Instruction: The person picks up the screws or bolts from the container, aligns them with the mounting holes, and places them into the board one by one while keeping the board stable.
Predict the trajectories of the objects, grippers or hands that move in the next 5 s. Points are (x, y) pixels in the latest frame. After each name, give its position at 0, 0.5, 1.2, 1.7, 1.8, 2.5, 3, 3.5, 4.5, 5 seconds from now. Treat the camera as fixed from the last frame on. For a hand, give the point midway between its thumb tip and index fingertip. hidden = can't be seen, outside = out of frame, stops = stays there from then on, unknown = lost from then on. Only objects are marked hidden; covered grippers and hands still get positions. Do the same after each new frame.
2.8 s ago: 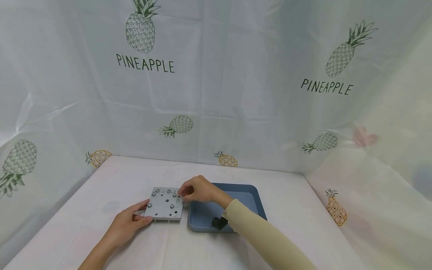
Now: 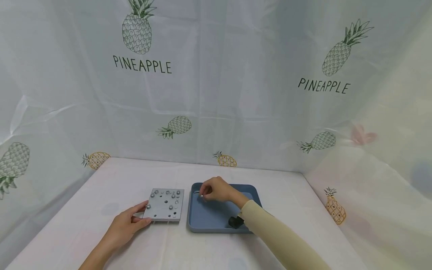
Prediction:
small silver screw: (202, 196) (200, 196) (187, 198) (182, 203) (180, 204) (175, 208) (175, 209) stops
right hand: (202, 199) (198, 197) (186, 200) (180, 205) (179, 207) (174, 211) (173, 211) (172, 214) (174, 213) (196, 192)

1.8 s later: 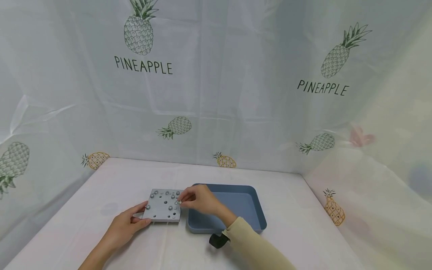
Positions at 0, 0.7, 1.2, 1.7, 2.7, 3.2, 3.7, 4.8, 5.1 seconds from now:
small silver screw: (180, 204) (175, 208) (174, 209) (173, 211) stops
right hand: (179, 207) (173, 211) (173, 212) (172, 214) (174, 214) (196, 193) (203, 196) (204, 201) (206, 201)

